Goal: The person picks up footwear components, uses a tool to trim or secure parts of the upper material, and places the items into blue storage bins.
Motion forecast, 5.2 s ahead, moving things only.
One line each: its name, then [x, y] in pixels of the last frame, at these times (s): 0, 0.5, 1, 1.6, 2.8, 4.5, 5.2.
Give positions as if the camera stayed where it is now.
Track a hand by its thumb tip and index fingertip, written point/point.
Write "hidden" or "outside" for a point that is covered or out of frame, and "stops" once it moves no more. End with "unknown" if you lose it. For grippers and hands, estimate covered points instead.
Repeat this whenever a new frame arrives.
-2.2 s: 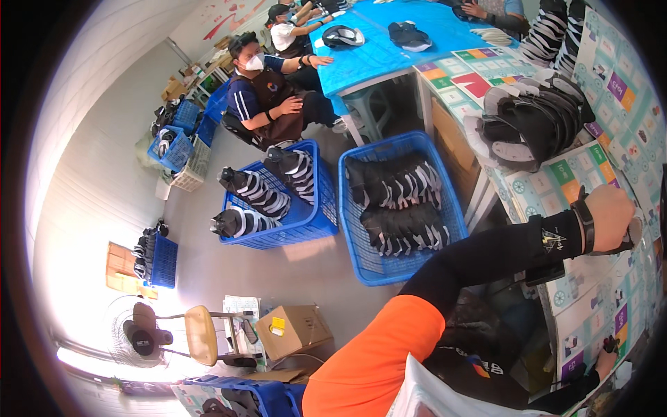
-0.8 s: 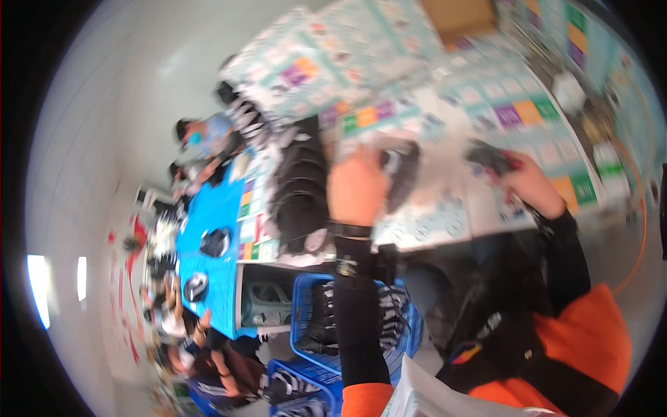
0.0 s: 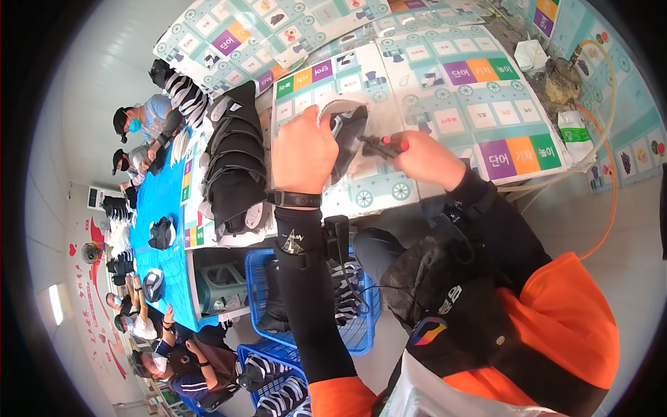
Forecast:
black and red spray gun: [384, 147] [372, 147] [372, 162] [395, 127] [481, 105] stops
black and gray shoe upper: [345, 136] [345, 136] [340, 135] [342, 132] [295, 293] [164, 290] [164, 290]
left hand: [325, 118]/[315, 116] [325, 120]/[316, 121] [322, 119]/[313, 120] [326, 114]/[318, 116] [293, 327]/[290, 322] [375, 410]/[379, 407] [312, 411]/outside
right hand: [400, 155]/[400, 158] [392, 153]/[391, 156] [390, 168]/[387, 166] [408, 142]/[406, 143] [444, 154]/[436, 131] [344, 270]/[339, 269] [304, 290]/[302, 291]

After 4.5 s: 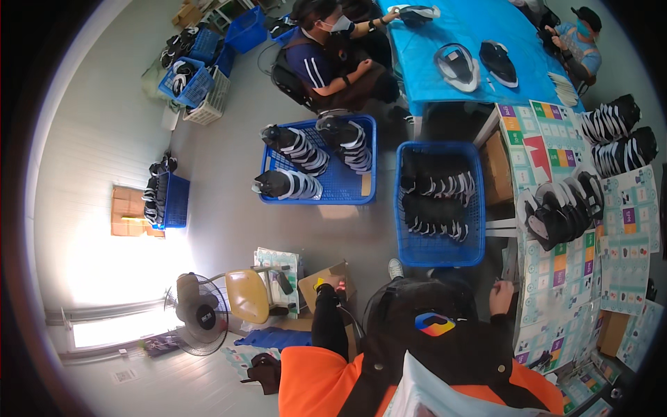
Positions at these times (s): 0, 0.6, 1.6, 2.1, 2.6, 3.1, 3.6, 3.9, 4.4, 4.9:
stack of black and white shoe uppers: [345, 141] [345, 141] [357, 140] [357, 163] [352, 181] [349, 178] [347, 163] [353, 169] [353, 187] [349, 170]
left hand: [354, 275]/[354, 275] [340, 215]/[324, 206] [342, 146]/[338, 146] [359, 181]/[353, 183] [327, 185]/[330, 187] [331, 201]/[334, 200] [345, 183]/[344, 180] [337, 184]/[337, 186] [332, 203]/[329, 204] [333, 185]/[333, 181]
right hand: [502, 292]/[504, 290] [489, 256]/[489, 255] [421, 251]/[420, 249] [420, 235]/[419, 233] [422, 243]/[421, 242] [413, 235]/[412, 233] [415, 230]/[414, 227] [421, 238]/[420, 236] [409, 231]/[409, 229] [412, 227]/[411, 225]

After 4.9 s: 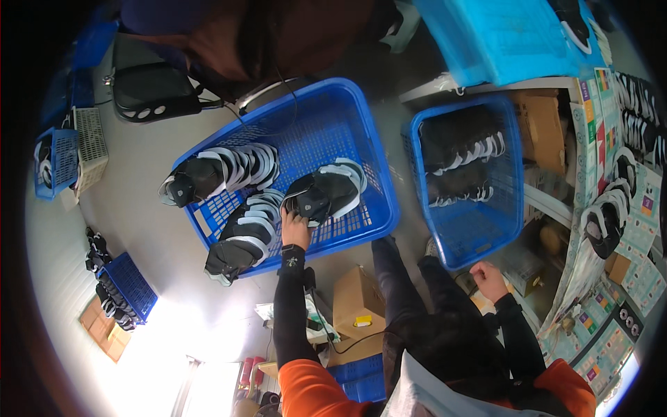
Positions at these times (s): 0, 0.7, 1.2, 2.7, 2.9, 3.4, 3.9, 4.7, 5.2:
black and gray shoe upper: [601, 232] [601, 232] [601, 232] [601, 232] [601, 232] [601, 232] [601, 232] [601, 232] [544, 282]
left hand: [311, 226]/[307, 220] [324, 219]/[295, 194] [334, 200]/[312, 172] [466, 276]/[457, 269] [522, 256]/[515, 245] [484, 288]/[473, 284] [500, 322]/[495, 321] [605, 252]/[617, 252] [545, 283]/[554, 277]
right hand: [477, 273]/[475, 271] [494, 285]/[494, 284] [485, 287]/[484, 286] [554, 287]/[553, 287] [562, 277]/[561, 277] [512, 277]/[514, 270] [529, 310]/[527, 309] [542, 286]/[542, 281] [560, 279]/[564, 272]

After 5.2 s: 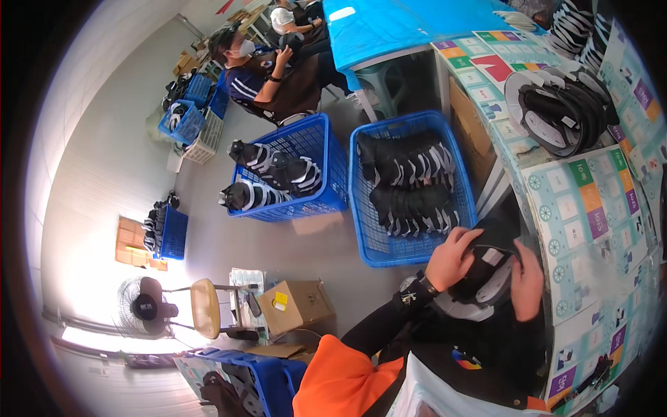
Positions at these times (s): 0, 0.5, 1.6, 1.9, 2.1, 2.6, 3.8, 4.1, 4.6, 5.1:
black and red spray gun: [601, 369] [601, 369] [601, 369] [601, 369] [601, 369] [601, 369] [603, 364] [614, 337] [604, 302] [606, 299]
black and gray shoe upper: [482, 266] [469, 291] [464, 288] [463, 285] [466, 285] [466, 286] [612, 238] [615, 237] [617, 262] [618, 263]
left hand: [471, 254]/[479, 231] [333, 229]/[324, 223] [466, 262]/[470, 250] [464, 253]/[462, 249] [469, 249]/[463, 249] [472, 240]/[473, 247] [634, 221]/[640, 217] [635, 226]/[630, 213] [630, 250]/[627, 240] [629, 248]/[626, 237]
right hand: [518, 261]/[520, 243] [509, 277]/[509, 265] [497, 275]/[499, 266] [500, 274]/[500, 272] [505, 267]/[506, 268] [487, 280]/[497, 252] [594, 364]/[595, 368] [596, 340]/[599, 332] [584, 306]/[584, 304] [583, 303]/[585, 297]

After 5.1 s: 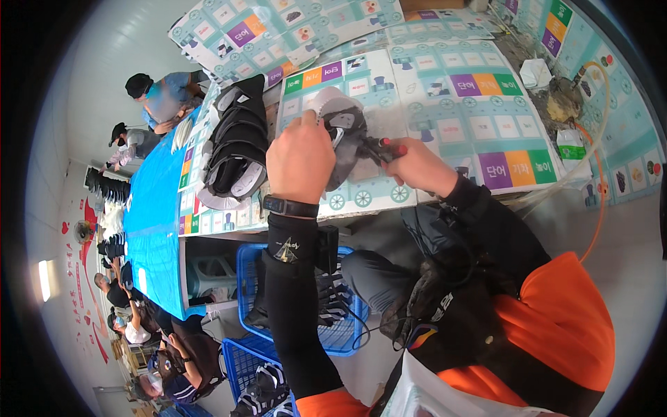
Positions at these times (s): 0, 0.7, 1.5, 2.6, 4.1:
black and red spray gun: [380, 149] [378, 166] [386, 165] [487, 111] [487, 111]
black and gray shoe upper: [342, 136] [341, 134] [345, 127] [140, 213] [140, 213]
black and gray shoe upper: [233, 176] [233, 176] [233, 176] [241, 169] [360, 285]
left hand: [322, 124]/[312, 128] [322, 124]/[312, 128] [316, 126]/[307, 134] [236, 175]/[228, 167] [341, 305]/[334, 296]
right hand: [391, 172]/[387, 168] [392, 184]/[387, 183] [396, 181]/[392, 176] [419, 170]/[411, 157] [360, 260]/[360, 259]

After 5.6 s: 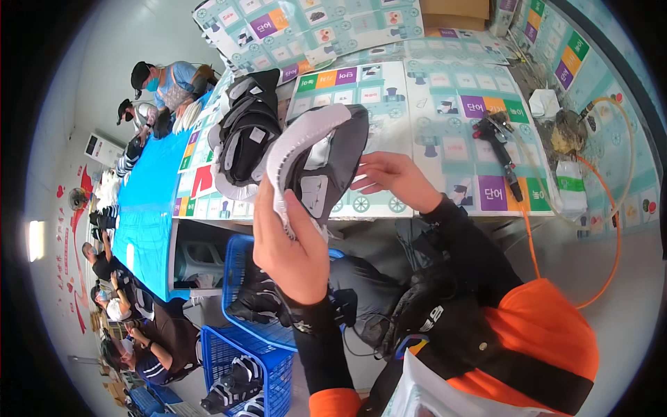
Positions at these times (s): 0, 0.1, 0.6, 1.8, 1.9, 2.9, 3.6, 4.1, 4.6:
black and red spray gun: [493, 137] [493, 137] [493, 137] [493, 137] [493, 137] [493, 137] [454, 132] [395, 165] [386, 160]
black and gray shoe upper: [316, 167] [304, 168] [318, 206] [359, 297] [357, 297] [297, 182] [349, 140] [356, 142] [351, 146]
left hand: [278, 203]/[257, 192] [269, 205]/[245, 191] [284, 260]/[254, 236] [318, 300]/[316, 296] [313, 297]/[311, 295] [249, 196]/[241, 187] [340, 109]/[328, 113] [347, 114]/[331, 118] [342, 117]/[325, 121]
right hand: [361, 173]/[352, 165] [366, 175]/[355, 161] [366, 151]/[362, 150] [340, 267]/[345, 271] [339, 269]/[343, 274] [384, 164]/[389, 133] [455, 152]/[452, 144] [401, 181]/[404, 185] [394, 176]/[391, 176]

